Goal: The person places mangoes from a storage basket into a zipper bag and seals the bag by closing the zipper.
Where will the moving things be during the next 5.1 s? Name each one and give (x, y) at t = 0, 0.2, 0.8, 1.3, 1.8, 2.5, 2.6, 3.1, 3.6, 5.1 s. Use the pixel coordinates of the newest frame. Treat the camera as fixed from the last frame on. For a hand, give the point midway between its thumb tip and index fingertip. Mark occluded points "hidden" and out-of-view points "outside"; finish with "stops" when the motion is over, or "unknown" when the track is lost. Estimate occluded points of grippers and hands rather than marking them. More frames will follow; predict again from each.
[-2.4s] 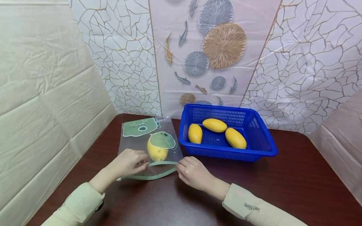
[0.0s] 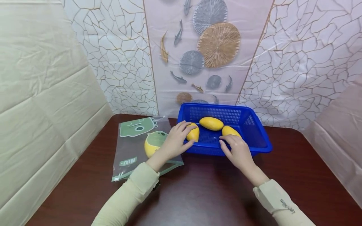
left hand: (199, 133) (203, 130) (204, 126) (204, 129) (203, 130) (203, 131) stops
right hand: (223, 140) (225, 138) (227, 136) (228, 133) (229, 131) (224, 127) (224, 127) (226, 125) (227, 127) (229, 133)

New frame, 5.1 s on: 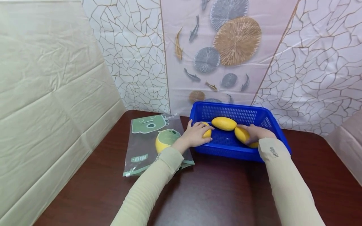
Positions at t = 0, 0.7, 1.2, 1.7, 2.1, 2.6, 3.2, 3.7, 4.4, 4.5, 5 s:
large yellow mango: (246, 136) (247, 131) (248, 129) (247, 128) (244, 130) (243, 132) (244, 134) (244, 137) (246, 135) (246, 136) (245, 139)
left hand: (216, 133) (216, 133) (215, 133) (215, 133) (215, 134) (214, 134) (211, 131) (210, 132) (210, 135) (210, 135) (207, 140)
right hand: (243, 134) (244, 131) (246, 129) (244, 127) (242, 129) (242, 132) (244, 134) (245, 137) (247, 136) (246, 137) (246, 139)

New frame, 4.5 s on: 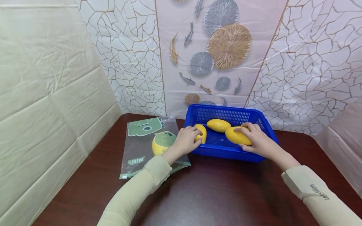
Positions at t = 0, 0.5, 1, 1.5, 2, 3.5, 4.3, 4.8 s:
large yellow mango: (239, 136) (238, 138) (237, 140) (236, 142) (234, 144) (212, 168) (191, 178) (183, 180)
left hand: (205, 136) (202, 141) (200, 147) (193, 152) (182, 156) (156, 165) stops
right hand: (240, 137) (239, 139) (239, 140) (238, 143) (236, 145) (214, 170) (192, 181) (184, 183)

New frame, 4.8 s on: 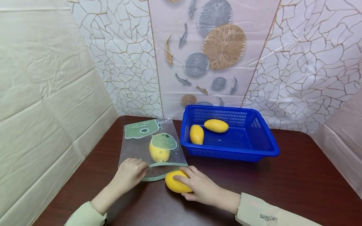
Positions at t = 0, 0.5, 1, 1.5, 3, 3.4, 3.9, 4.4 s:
large yellow mango: (180, 182) (176, 180) (172, 180) (169, 179) (164, 168) (160, 165) (159, 165) (155, 156)
plump yellow mango: (159, 150) (159, 150) (159, 150) (159, 150) (154, 147) (152, 146) (151, 145) (149, 141)
left hand: (151, 167) (151, 168) (151, 167) (151, 167) (152, 165) (152, 162) (151, 159) (153, 158)
right hand: (181, 185) (177, 182) (175, 185) (175, 184) (165, 174) (161, 171) (165, 172) (159, 166)

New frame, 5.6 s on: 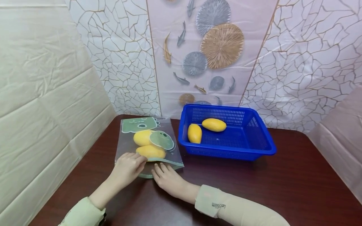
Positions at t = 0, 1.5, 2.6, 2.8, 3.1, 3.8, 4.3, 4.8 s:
left hand: (149, 161) (154, 157) (188, 141) (191, 139) (194, 132) (205, 126) stops
right hand: (159, 172) (180, 168) (200, 150) (204, 147) (208, 141) (217, 132) (222, 127) (223, 126)

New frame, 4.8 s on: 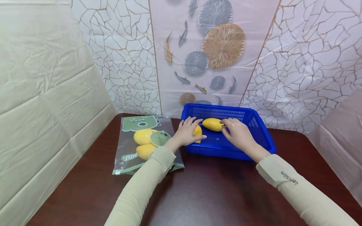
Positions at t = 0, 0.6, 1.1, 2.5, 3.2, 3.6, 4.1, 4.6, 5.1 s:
slender yellow mango: (214, 125) (214, 125) (214, 125) (213, 123) (214, 123) (216, 119) (217, 119) (219, 119) (222, 120)
right hand: (224, 126) (223, 126) (224, 122) (217, 121) (218, 122) (220, 120) (221, 119) stops

